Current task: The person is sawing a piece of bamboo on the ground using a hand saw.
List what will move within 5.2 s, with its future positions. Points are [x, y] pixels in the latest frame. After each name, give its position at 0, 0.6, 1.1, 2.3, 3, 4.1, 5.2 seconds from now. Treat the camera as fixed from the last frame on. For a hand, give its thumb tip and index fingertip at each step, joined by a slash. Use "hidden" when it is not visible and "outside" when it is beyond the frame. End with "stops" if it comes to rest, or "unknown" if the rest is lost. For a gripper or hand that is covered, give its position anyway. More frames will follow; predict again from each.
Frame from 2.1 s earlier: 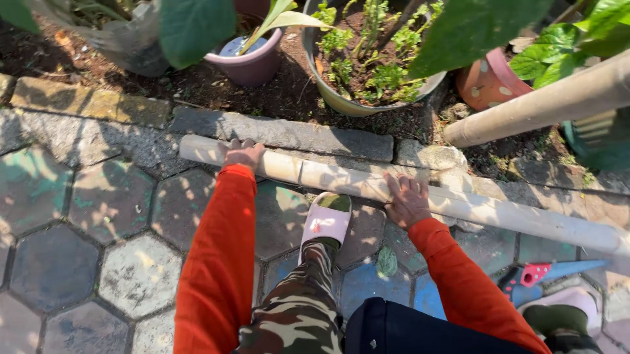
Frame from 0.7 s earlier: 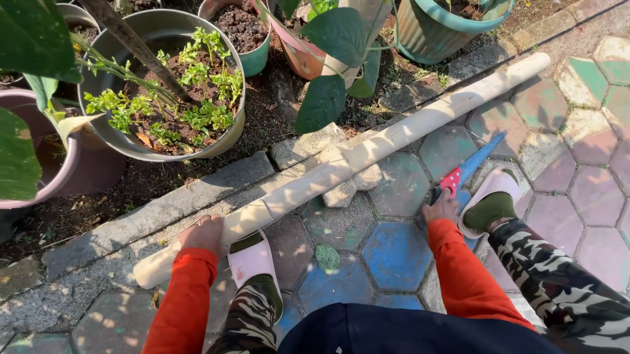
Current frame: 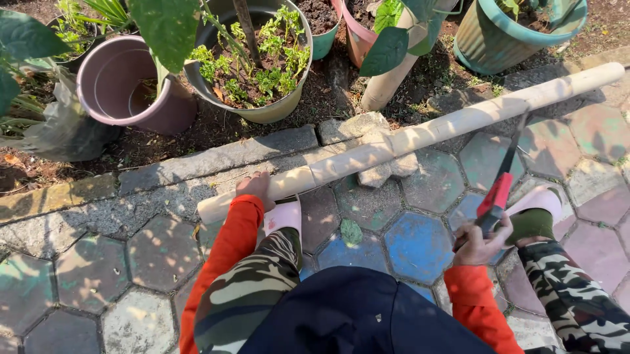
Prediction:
long bamboo pole: [413, 139] [408, 145] [408, 143] [403, 145] [400, 144] [397, 148] [395, 143]
red-handled hand saw: [502, 182] [350, 211] [346, 208] [348, 218] [345, 218] [340, 208] [337, 195]
left hand: [271, 206]/[263, 177] [270, 196]/[267, 168] [274, 198]/[273, 169] [276, 206]/[280, 171] [285, 203]/[281, 175] stops
right hand: [470, 226]/[495, 210] [363, 256]/[367, 236] [356, 256]/[359, 252] [358, 267]/[363, 262] [355, 270]/[361, 263] [351, 258]/[355, 254] [351, 247]/[355, 245]

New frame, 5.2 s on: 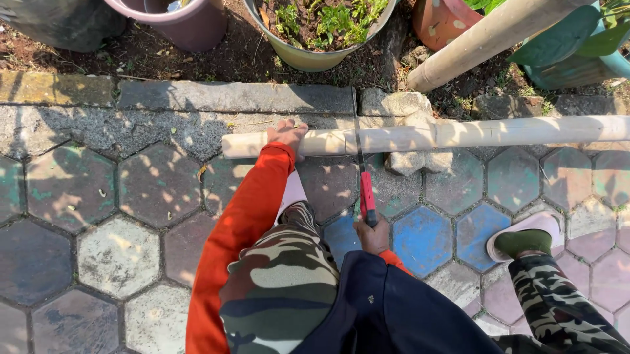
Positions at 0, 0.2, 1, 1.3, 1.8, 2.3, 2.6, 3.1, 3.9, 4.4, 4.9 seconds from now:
long bamboo pole: [435, 135] [436, 136] [432, 139] [433, 139] [432, 139] [434, 143] [438, 145] [437, 141] [480, 146] stops
short bamboo piece: [283, 144] [283, 145] [282, 148] [281, 149] [282, 148] [284, 150] [288, 152] [285, 150] [281, 128] [388, 87] [421, 142]
red-handled hand saw: [364, 174] [365, 189] [362, 186] [363, 185] [361, 170] [364, 189] [366, 181] [364, 188] [401, 275] [387, 271] [387, 271]
left hand: [298, 164]/[305, 137] [299, 166]/[305, 137] [297, 166]/[303, 137] [297, 166]/[303, 136] [299, 164]/[305, 136] [300, 171]/[307, 140] [300, 169]/[309, 139] [299, 170]/[307, 140] [304, 152]/[309, 111] [400, 136]/[393, 82] [430, 154]/[445, 128]
right hand: [357, 229]/[361, 228] [358, 240]/[362, 234] [354, 237]/[359, 232] [358, 233]/[360, 229] [355, 222]/[358, 218] [357, 232]/[363, 226] [358, 229]/[362, 225] [357, 232]/[361, 228] [417, 295]/[419, 281] [421, 255]/[418, 233] [438, 214]/[447, 192]

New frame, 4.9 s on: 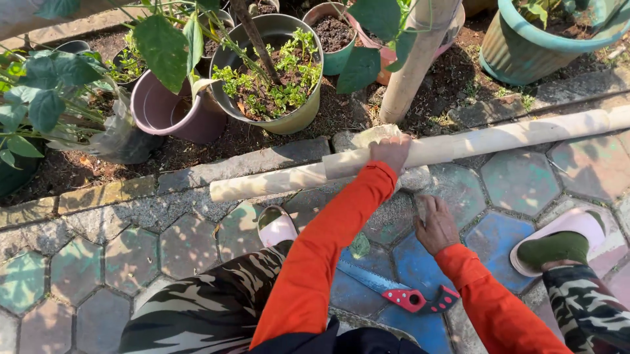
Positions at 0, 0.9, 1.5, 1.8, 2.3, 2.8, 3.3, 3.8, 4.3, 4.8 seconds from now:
long bamboo pole: [433, 149] [433, 149] [433, 149] [433, 149] [433, 149] [433, 149] [433, 149] [433, 149] [372, 159] [379, 161]
short bamboo piece: [389, 157] [380, 157] [368, 159] [365, 159] [366, 159] [367, 157] [378, 155] [367, 162] [326, 168] [313, 176]
red-handled hand saw: [390, 292] [390, 292] [390, 292] [390, 292] [373, 285] [373, 282] [381, 271] [384, 280] [374, 286] [377, 292]
left hand: [401, 166]/[405, 139] [388, 161]/[390, 142] [386, 175]/[382, 143] [384, 175]/[379, 143] [386, 175]/[379, 143] [385, 172]/[382, 141] [393, 152]/[385, 142] [382, 166]/[380, 145] [340, 183]/[335, 154] [333, 186]/[323, 156]
right hand: [415, 219]/[418, 195] [410, 198]/[415, 177] [413, 213]/[420, 194] [404, 253]/[404, 234] [389, 307]/[379, 274] [394, 307]/[377, 271] [408, 281]/[395, 262] [398, 280]/[399, 267] [387, 306]/[385, 276] [392, 313]/[389, 281]

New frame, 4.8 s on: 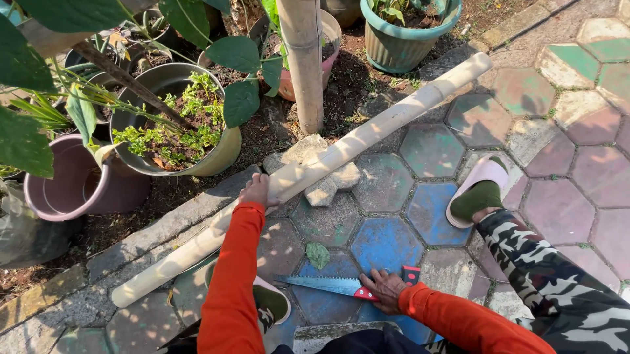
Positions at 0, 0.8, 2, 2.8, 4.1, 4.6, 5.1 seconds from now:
short bamboo piece: [261, 202] [348, 143] [356, 135] [349, 146] [353, 175] [598, 103] [574, 122]
red-handled hand saw: [355, 289] [359, 288] [350, 291] [349, 301] [344, 295] [374, 287] [408, 278]
left hand: [283, 205]/[264, 180] [367, 160]/[348, 132] [371, 149]/[354, 123] [367, 157]/[350, 134] [389, 183]/[368, 155] [564, 144]/[555, 95] [307, 190]/[279, 160]
right hand: [376, 304]/[363, 275] [371, 304]/[363, 275] [360, 305]/[354, 274] [363, 318]/[353, 286] [359, 296]/[344, 284] unknown

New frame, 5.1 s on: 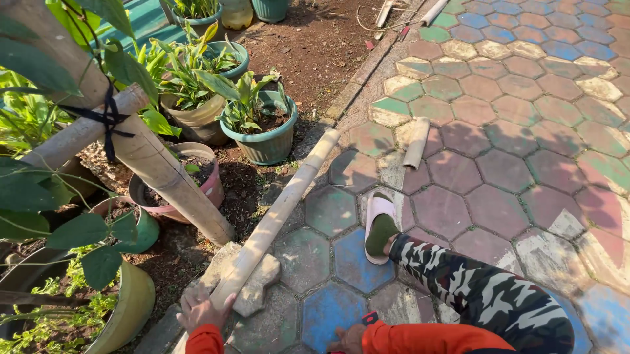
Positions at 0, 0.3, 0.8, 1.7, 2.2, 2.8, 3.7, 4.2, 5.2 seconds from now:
long bamboo pole: [241, 270] [237, 272] [209, 309] [249, 248] [249, 246] [266, 230] [264, 226] [261, 229] [253, 220]
red-handled hand saw: [360, 326] [325, 339] [332, 269] [319, 267] [286, 282] [270, 306] [275, 306] [276, 301] [277, 298]
left hand: [238, 294]/[201, 280] [226, 327]/[197, 307] [222, 325]/[199, 304] outside/[174, 319] [152, 338]/[122, 345] outside [230, 320]/[203, 311] [232, 316]/[208, 303] [214, 286]/[210, 311]
right hand: outside [357, 339]/[335, 330] [361, 282]/[365, 277] [347, 290]/[349, 289] [311, 308]/[312, 302] [295, 339]/[289, 314] [299, 337]/[298, 316] [299, 330]/[304, 316] [298, 325]/[302, 314]

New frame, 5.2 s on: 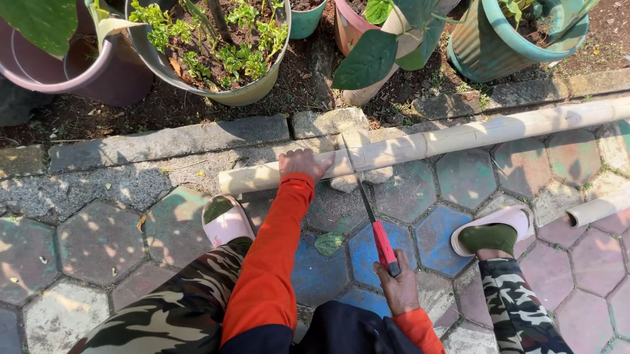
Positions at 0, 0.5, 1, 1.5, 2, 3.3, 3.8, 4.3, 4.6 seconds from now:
red-handled hand saw: [376, 224] [374, 224] [371, 216] [368, 211] [371, 207] [370, 212] [373, 223] [370, 206] [372, 214]
right hand: [376, 264]/[385, 259] [373, 266]/[383, 258] [370, 256]/[377, 254] [368, 250]/[376, 246] [370, 248]/[379, 246] [366, 251]/[374, 250] [374, 256]/[380, 249] [369, 245]/[375, 244] [371, 252]/[378, 248]

